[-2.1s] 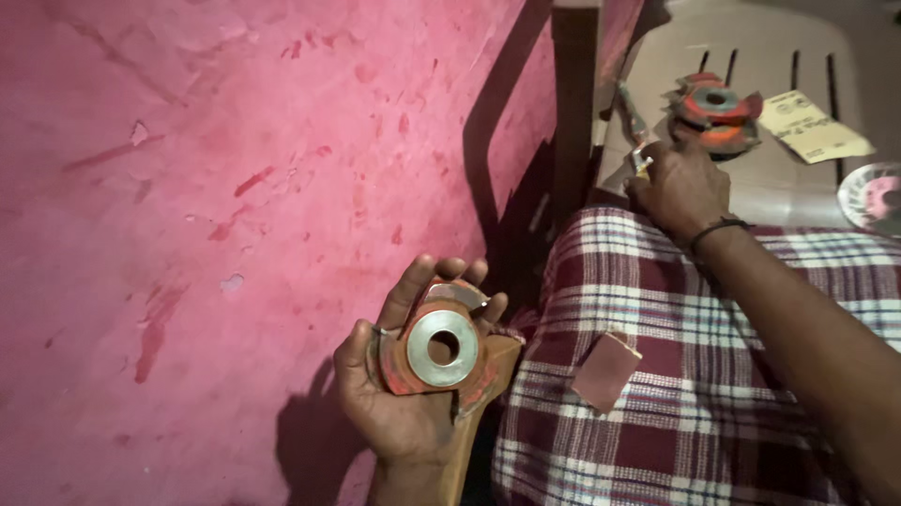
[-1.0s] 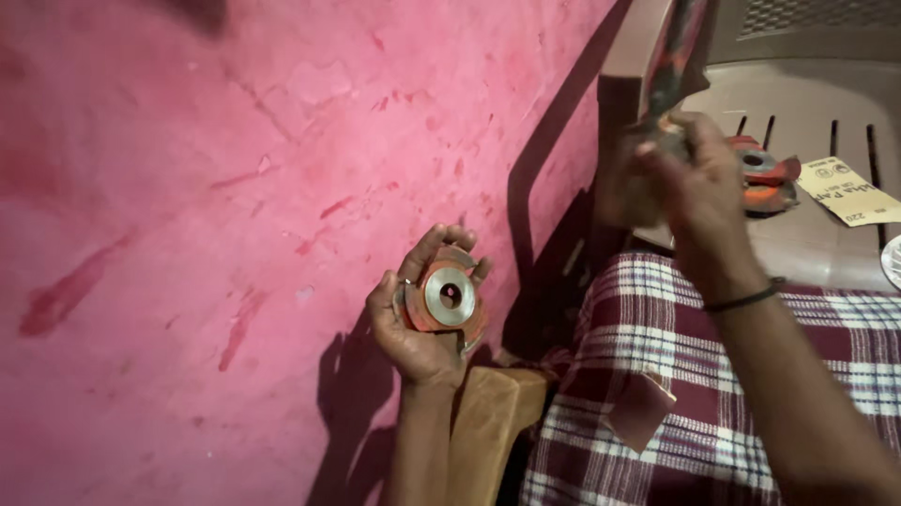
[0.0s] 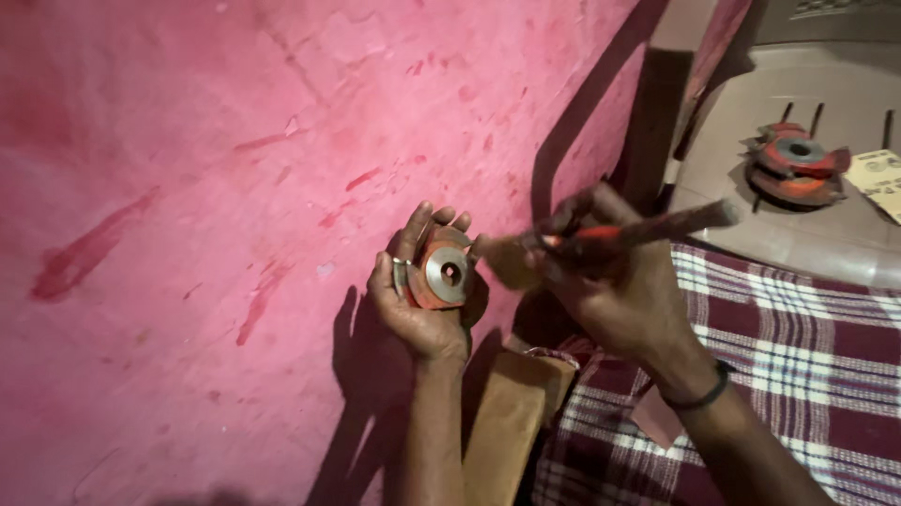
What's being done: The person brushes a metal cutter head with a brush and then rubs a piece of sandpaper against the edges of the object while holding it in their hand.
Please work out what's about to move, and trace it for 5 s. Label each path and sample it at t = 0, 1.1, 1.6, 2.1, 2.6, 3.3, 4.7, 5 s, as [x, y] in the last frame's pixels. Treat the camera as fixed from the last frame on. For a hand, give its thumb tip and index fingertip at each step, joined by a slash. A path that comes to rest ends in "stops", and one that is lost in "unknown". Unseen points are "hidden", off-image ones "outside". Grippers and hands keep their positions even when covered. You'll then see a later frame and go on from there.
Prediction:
paintbrush with orange and dark handle: [584, 246] [577, 232] [567, 254] [600, 238] [627, 234] [596, 250] [561, 291] [740, 212]
left hand: [379, 258]/[426, 207] [382, 255]/[429, 203] [378, 255]/[429, 204] [382, 257]/[433, 204] [383, 258]/[436, 205] [393, 256]/[447, 206] [383, 256]/[434, 203] [384, 249]/[441, 201]
right hand: [531, 263]/[551, 243] [518, 244]/[545, 217] [554, 278]/[546, 246] [544, 252]/[557, 223] [571, 238]/[575, 217] [556, 250]/[553, 234] [519, 293]/[511, 272] [711, 198]/[701, 197]

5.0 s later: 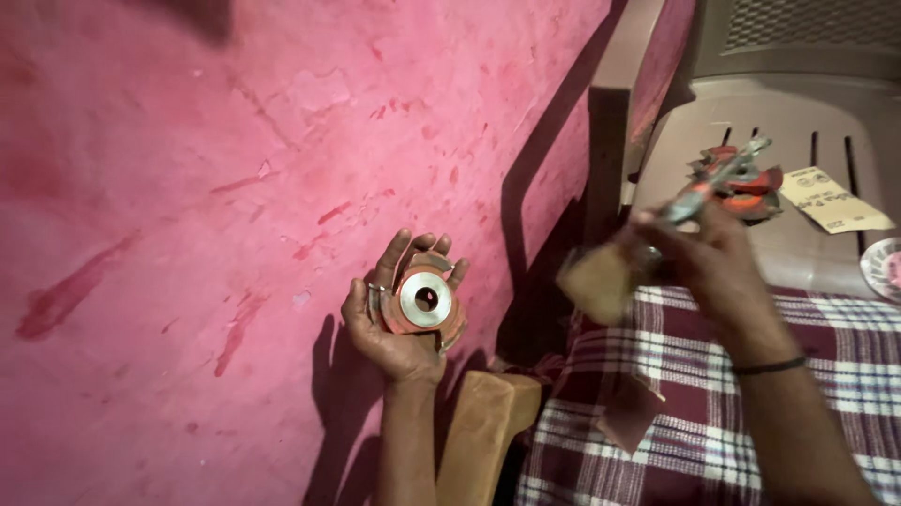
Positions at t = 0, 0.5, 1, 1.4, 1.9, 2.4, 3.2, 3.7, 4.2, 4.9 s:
red metal three-wing cutter head: [424, 299] [433, 302] [440, 304] [442, 303] [442, 304] [438, 304] [435, 307] [442, 306] [456, 307] [360, 376]
paintbrush with orange and dark handle: [664, 229] [692, 336] [697, 344] [688, 347] [695, 354] stops
left hand: [351, 280]/[404, 232] [358, 276]/[419, 231] [365, 292]/[420, 236] [368, 288]/[426, 232] [370, 288]/[433, 234] [362, 287]/[425, 233] [358, 289]/[421, 233] [368, 287]/[428, 232] [387, 281]/[452, 229] [264, 377]/[333, 295]
right hand: [646, 217]/[640, 217] [664, 328]/[671, 332] [689, 336]/[698, 330] [682, 327]/[691, 325] [502, 375]/[438, 274] [492, 384]/[427, 314] [510, 371]/[459, 305] [492, 384]/[433, 328] [496, 369]/[445, 288] [496, 385]/[442, 303]

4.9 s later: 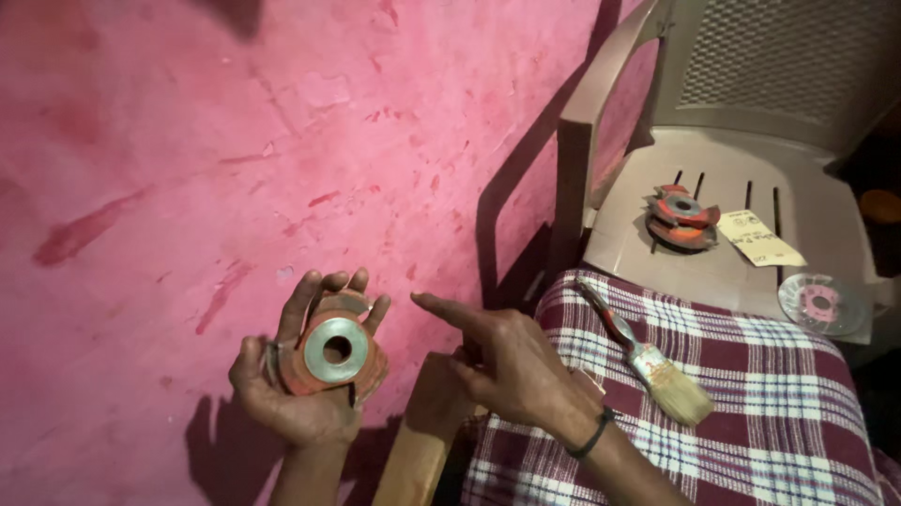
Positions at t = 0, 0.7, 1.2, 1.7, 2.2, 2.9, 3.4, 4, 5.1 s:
red metal three-wing cutter head: [335, 350] [392, 318] [433, 293] [449, 294] [431, 268] [442, 283] [429, 295] stops
left hand: [243, 340]/[316, 273] [307, 293]/[384, 243] [354, 269]/[422, 219] [371, 270]/[453, 235] [375, 264]/[433, 229] [353, 266]/[413, 252] [360, 256]/[447, 224] [359, 259]/[434, 227] [367, 261]/[437, 229]
right hand: [462, 368]/[419, 288] [475, 339]/[457, 275] [469, 318]/[465, 328] [484, 316]/[479, 297] [480, 282]/[475, 255] [489, 255]/[481, 285] [463, 256]/[459, 284] [468, 290]/[464, 265] [545, 287]/[536, 288]

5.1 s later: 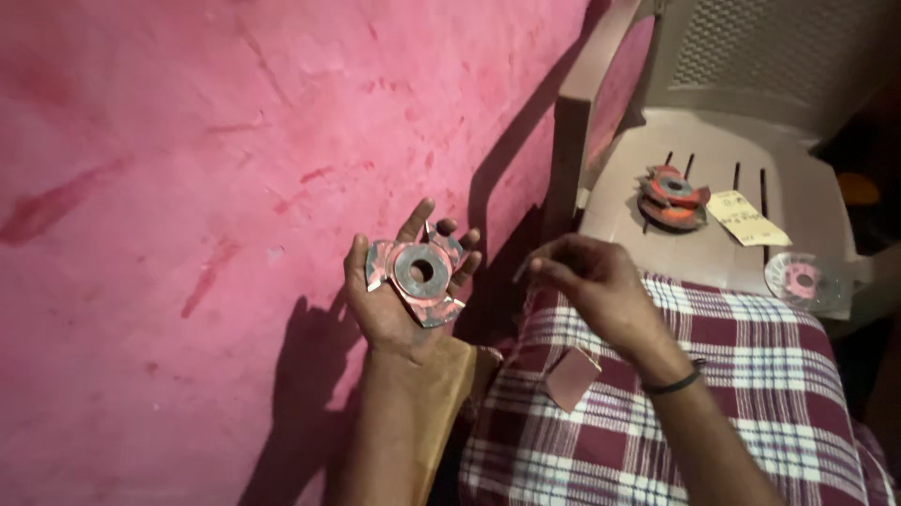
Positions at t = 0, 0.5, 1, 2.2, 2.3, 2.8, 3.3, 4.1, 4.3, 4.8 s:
red metal three-wing cutter head: [421, 271] [421, 260] [426, 275] [448, 284] [446, 283] [440, 288] [436, 286] [432, 288] [434, 282] [440, 279]
small reddish-brown sandpaper piece: [570, 378] [570, 378] [562, 361] [531, 296] [535, 315] [455, 237] [445, 226] [456, 227] [453, 238] [449, 232]
left hand: [356, 235]/[430, 202] [354, 221]/[435, 188] [358, 240]/[437, 203] [379, 246]/[466, 214] [376, 245]/[463, 213] [390, 249]/[464, 217] [395, 250]/[467, 213] [393, 247]/[471, 212] [393, 258]/[463, 218] [395, 255]/[468, 220]
right hand: [540, 263]/[531, 264] [579, 350]/[554, 323] [571, 367]/[570, 363] [556, 314]/[536, 338] [560, 307]/[541, 317] [493, 266]/[484, 237] [455, 280]/[468, 250] [454, 282]/[463, 279] [450, 286]/[462, 267] [449, 289]/[457, 255]

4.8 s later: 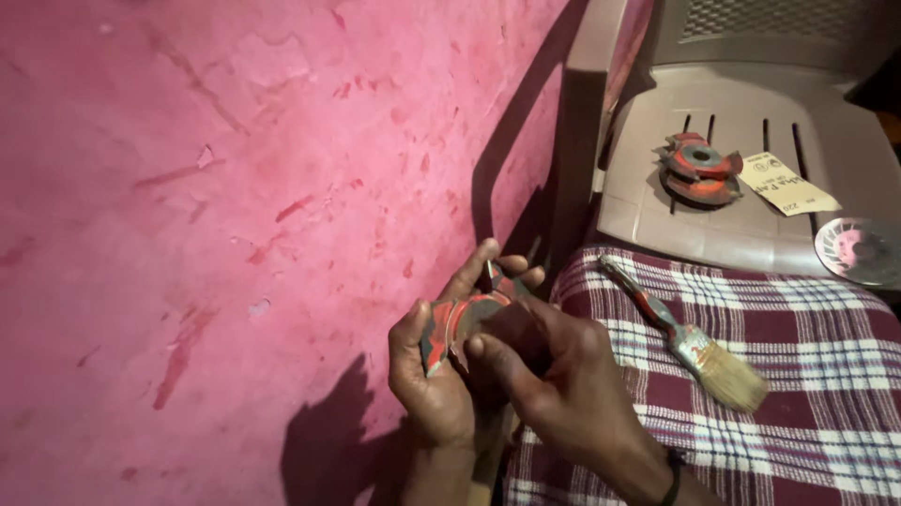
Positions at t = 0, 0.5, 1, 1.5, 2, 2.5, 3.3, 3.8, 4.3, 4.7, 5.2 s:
small reddish-brown sandpaper piece: [507, 330] [508, 317] [510, 313] [573, 293] [513, 335] [504, 327] [510, 310] [511, 332] [513, 340] [515, 309] [515, 337]
right hand: [481, 335]/[485, 291] [480, 336]/[488, 326] [480, 328]/[487, 311] [546, 298]/[551, 270] [477, 345]/[485, 296] [480, 340]/[485, 331] [482, 322]/[490, 322] [479, 328]/[491, 329] [483, 334]/[489, 320] [487, 322]/[494, 317] [485, 337]/[491, 324]

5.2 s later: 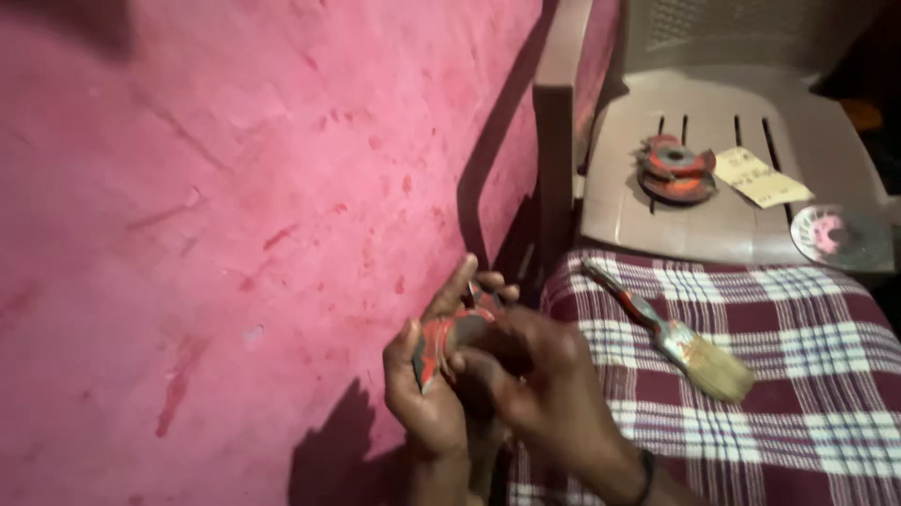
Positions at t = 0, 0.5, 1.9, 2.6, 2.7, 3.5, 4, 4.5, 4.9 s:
small reddish-brown sandpaper piece: [494, 347] [503, 347] [493, 317] [488, 353] [483, 320] [489, 358] [478, 346] [492, 352] [491, 342]
left hand: [406, 322]/[474, 261] [405, 328]/[473, 264] [404, 329]/[467, 272] [399, 329]/[467, 265] [395, 325]/[463, 266] [401, 333]/[465, 269] [386, 327]/[460, 262] [401, 328]/[468, 262] [400, 325]/[478, 274]
right hand: [465, 349]/[470, 336] [465, 355]/[475, 350] [459, 326]/[470, 320] [454, 346]/[458, 326] [459, 336]/[461, 313] [453, 353]/[462, 343] [448, 359]/[454, 348] [468, 374]/[470, 344] [463, 345]/[471, 332]

